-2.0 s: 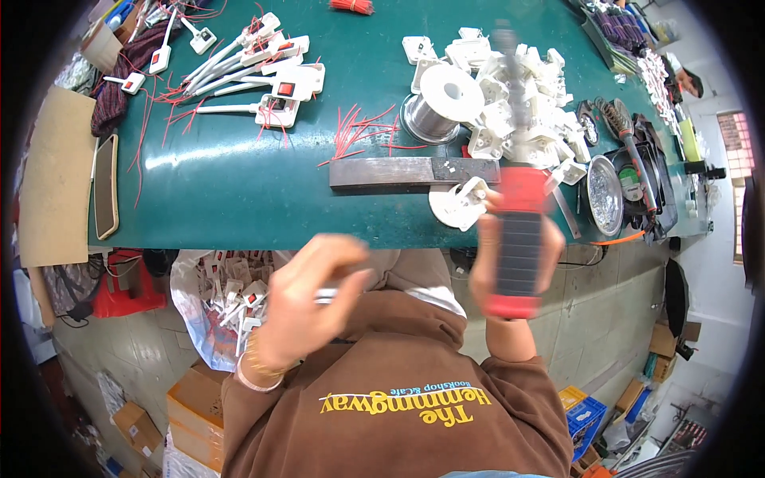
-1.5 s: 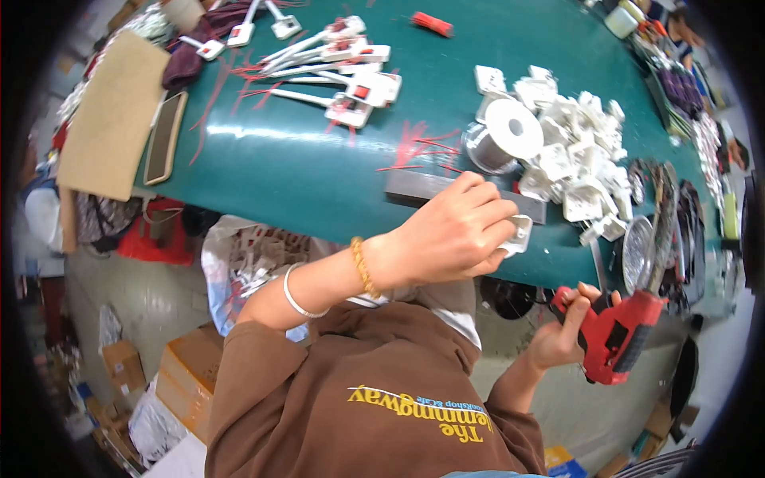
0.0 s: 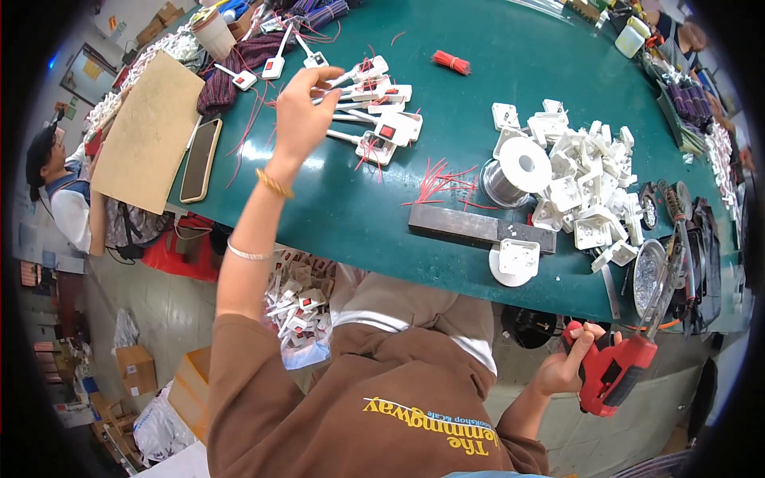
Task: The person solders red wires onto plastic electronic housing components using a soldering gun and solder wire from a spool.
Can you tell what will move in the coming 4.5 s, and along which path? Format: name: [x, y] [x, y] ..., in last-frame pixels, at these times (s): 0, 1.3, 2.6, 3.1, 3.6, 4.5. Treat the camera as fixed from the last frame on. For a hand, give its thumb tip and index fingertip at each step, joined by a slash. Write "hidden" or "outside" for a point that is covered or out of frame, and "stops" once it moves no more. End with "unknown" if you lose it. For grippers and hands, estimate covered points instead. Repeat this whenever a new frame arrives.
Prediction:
red soldering gun: [624, 358] [626, 364] [649, 314] [650, 307] [657, 329] [652, 358]
white switch housing with cable and red wires: [369, 69] [498, 273] [501, 285] stops
left hand: [346, 94]/[347, 74] [506, 259]/[505, 253] [503, 264]/[505, 257] [504, 265]/[506, 258] [503, 264]/[506, 257] [505, 277]/[509, 261]
right hand: [588, 335]/[616, 331] [599, 396]/[609, 343] [653, 362]/[632, 342] [654, 349]/[632, 339] [647, 397]/[644, 349] [634, 401]/[625, 351]

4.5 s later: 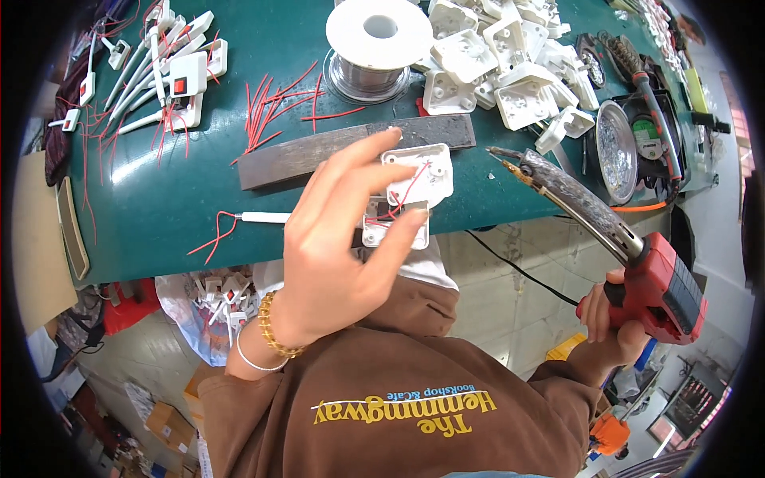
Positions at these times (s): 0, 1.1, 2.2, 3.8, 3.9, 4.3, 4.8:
red soldering gun: [651, 272] [611, 289] [611, 286] [673, 268] [669, 237] [451, 23] [627, 165]
white switch housing with cable and red wires: [394, 225] [400, 218] [405, 215] [409, 213] [397, 211] [405, 209] [403, 218]
left hand: [408, 206]/[404, 184] [402, 185]/[402, 181] [408, 186]/[405, 184] [405, 189]/[400, 184] [403, 190]/[398, 184] [411, 184]/[404, 179] [406, 230]/[408, 172]
right hand: [638, 339]/[612, 257] [600, 357]/[571, 283] [594, 367]/[569, 302] [602, 295]/[616, 247] [592, 261]/[615, 216] [465, 92]/[498, 42] [539, 173]/[589, 144]

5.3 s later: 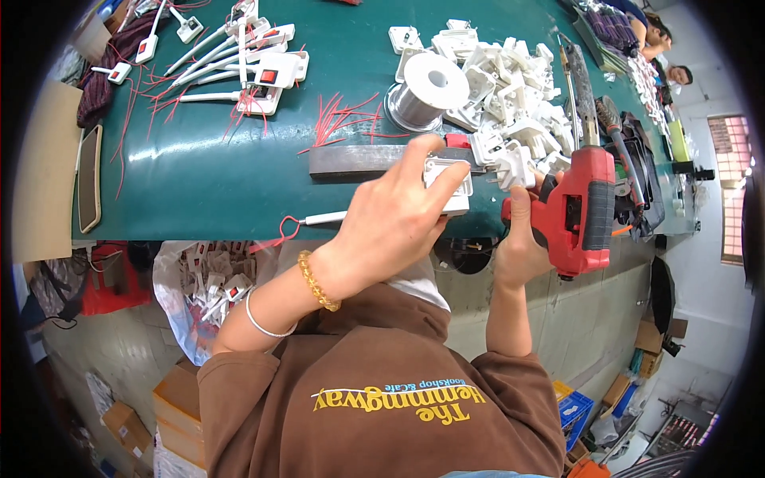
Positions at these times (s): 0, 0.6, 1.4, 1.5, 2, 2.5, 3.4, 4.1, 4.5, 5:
red soldering gun: [586, 191] [437, 216] [525, 238] [556, 245] [579, 265] [538, 268] [566, 260] [598, 260] stops
white switch housing with cable and red wires: [445, 201] [209, 297] hidden hidden hidden hidden hidden hidden hidden hidden
white plug cover with prongs: [516, 168] [456, 163] [445, 183] stops
white switch housing with cable and red wires: [244, 16] [244, 16] outside outside [397, 173] [404, 203] [432, 230] [433, 203] stops
left hand: [435, 220]/[464, 173] [219, 305]/[208, 291] [240, 60]/[230, 76] [247, 102]/[237, 111] [366, 215]/[396, 181] [404, 223]/[406, 207] [434, 220]/[429, 212] [427, 195]/[423, 189] stops
right hand: [511, 189]/[551, 170] [450, 207]/[462, 184] [498, 236]/[531, 219] [507, 237]/[528, 223] [516, 253]/[556, 228] [467, 265]/[505, 229] [478, 256]/[521, 226] [594, 307]/[565, 270] [587, 314]/[570, 290] [590, 315]/[575, 283]

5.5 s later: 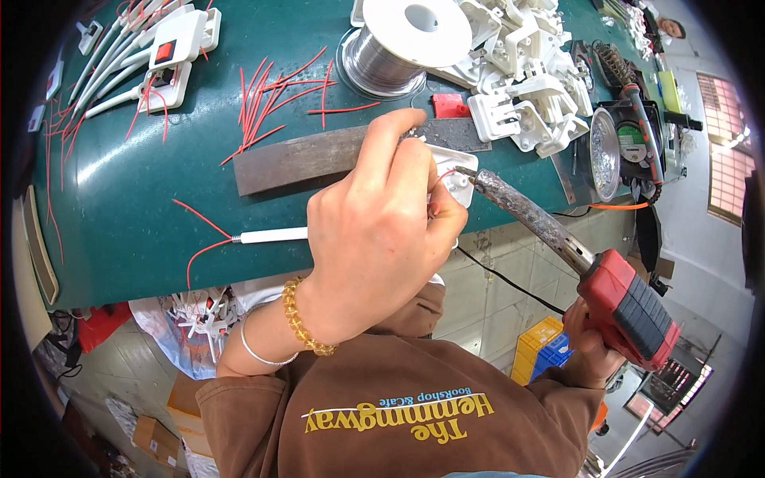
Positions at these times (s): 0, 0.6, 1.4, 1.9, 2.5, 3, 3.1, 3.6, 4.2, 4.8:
red soldering gun: [614, 287] [629, 291] [616, 289] [612, 314] [593, 306] [597, 306] [596, 310] [614, 332] [593, 128] [637, 217]
white switch housing with cable and red wires: [430, 217] [435, 222] [421, 228] [423, 231] [424, 213] [424, 214] [426, 215] [424, 217] [420, 230] [408, 223]
left hand: [423, 189]/[418, 184] [427, 187]/[420, 184] [395, 236]/[426, 205] [419, 182]/[415, 172] [427, 195]/[422, 188] [427, 196]/[424, 186] [426, 197]/[422, 187] [421, 197]/[419, 186] [416, 200]/[414, 192] [406, 224]/[427, 184]
right hand: [572, 353]/[581, 305] [584, 347]/[590, 297] [587, 344]/[578, 272] [583, 378]/[569, 299] [559, 367]/[559, 340] [563, 372]/[569, 330] [546, 374]/[565, 333] [548, 373]/[563, 357] [560, 153]/[588, 149] [557, 208]/[604, 191]

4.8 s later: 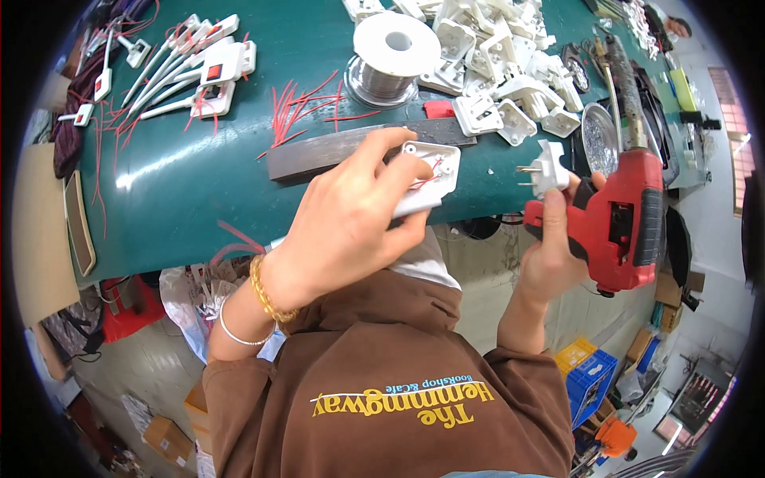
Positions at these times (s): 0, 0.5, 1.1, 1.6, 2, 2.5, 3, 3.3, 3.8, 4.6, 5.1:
red soldering gun: [628, 194] [584, 162] [400, 222] [540, 220] [579, 243] [566, 254] [612, 285] [627, 277] [632, 261] [608, 267] [618, 293]
white plug cover with prongs: [428, 171] [430, 131] [213, 306] hidden hidden hidden hidden hidden hidden hidden hidden
white switch housing with cable and red wires: [404, 208] [401, 176] [235, 303] hidden hidden hidden hidden hidden hidden hidden hidden
white plug cover with prongs: [549, 168] [502, 154] [437, 161] [431, 166] [431, 166] [431, 166] [431, 166] [431, 166] [431, 166] [433, 170] [437, 170]
white switch housing with cable and red wires: [212, 100] [212, 100] [212, 100] [214, 106] [249, 195] [258, 209] [398, 221] [408, 216] [408, 220] stops
left hand: [405, 211]/[417, 173] [395, 193]/[407, 137] [224, 310]/[207, 295] [222, 125]/[218, 110] [240, 180]/[235, 171] [239, 188]/[240, 175] [416, 184]/[408, 172] [422, 181]/[415, 176] [418, 186]/[413, 179] stops
right hand: [545, 194]/[592, 174] [499, 177]/[541, 145] [432, 207]/[423, 180] [497, 223]/[523, 201] [502, 246]/[541, 204] [494, 264]/[528, 220] [569, 317]/[576, 243] [617, 334]/[596, 256] [627, 322]/[586, 257] [604, 337]/[572, 284] [590, 354]/[574, 315]

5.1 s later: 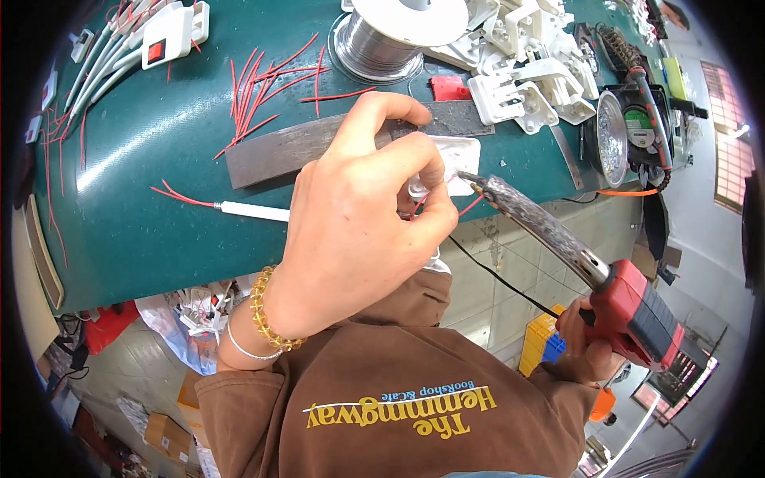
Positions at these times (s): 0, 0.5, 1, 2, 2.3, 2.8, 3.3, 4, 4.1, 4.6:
red soldering gun: [625, 299] [614, 295] [634, 298] [632, 276] [624, 256] [633, 242] [637, 241] [635, 240] [637, 240] [627, 242]
white switch housing with cable and red wires: [414, 231] [414, 231] [410, 233] [413, 225] [418, 219] [422, 216] stops
left hand: [424, 188]/[423, 180] [425, 188]/[424, 180] [425, 194]/[424, 183] [426, 173]/[427, 162] [425, 168]/[422, 165] [426, 165]/[425, 162] [428, 165]/[426, 162] [428, 163]/[427, 160] [427, 164]/[425, 160] [425, 161]/[421, 160]
right hand: [596, 359]/[579, 315] [555, 357]/[575, 334] [606, 364]/[591, 292] [609, 330]/[585, 256] [612, 326]/[576, 254] [628, 316]/[597, 261] [631, 313]/[603, 259] [626, 310]/[609, 256] [630, 308]/[600, 258] [630, 298]/[612, 258]

